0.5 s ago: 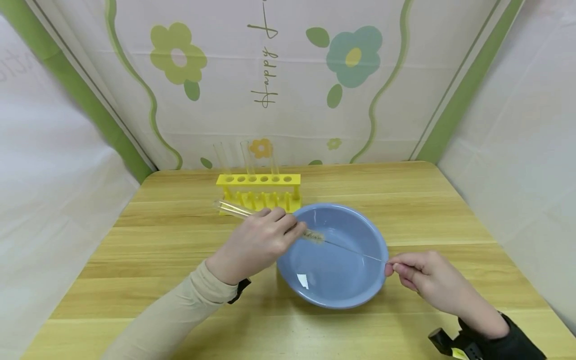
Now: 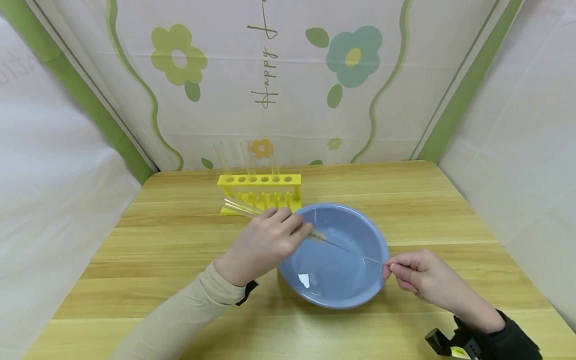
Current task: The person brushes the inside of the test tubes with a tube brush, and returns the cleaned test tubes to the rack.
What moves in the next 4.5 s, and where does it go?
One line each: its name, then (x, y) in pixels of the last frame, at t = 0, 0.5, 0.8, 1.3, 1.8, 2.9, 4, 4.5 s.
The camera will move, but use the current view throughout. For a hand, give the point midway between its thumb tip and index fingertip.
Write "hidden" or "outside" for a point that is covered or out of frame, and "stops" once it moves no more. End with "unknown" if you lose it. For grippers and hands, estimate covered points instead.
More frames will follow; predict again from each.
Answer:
clear glass test tube: (271, 220) (275, 222) (288, 226) (294, 229) (290, 229) (272, 223) (259, 227) (241, 211)
wire-handled tube brush: (335, 245) (324, 241) (315, 238) (304, 234) (301, 234) (331, 242) (356, 247) (393, 250)
left hand: (303, 227) (308, 228) (317, 233) (323, 236) (318, 235) (301, 238) (290, 240) (268, 226)
right hand: (391, 276) (386, 275) (378, 275) (364, 273) (360, 269) (400, 259) (425, 264) (460, 259)

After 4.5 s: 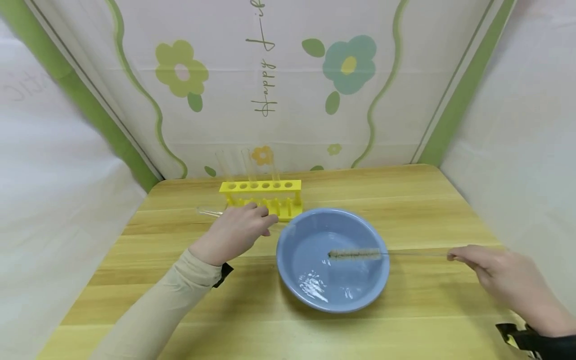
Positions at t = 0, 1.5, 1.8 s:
clear glass test tube: (241, 216) (288, 154) (289, 162)
wire-handled tube brush: (392, 253) (361, 264) (358, 265)
left hand: (268, 231) (290, 143) (291, 148)
right hand: (459, 261) (423, 263) (420, 262)

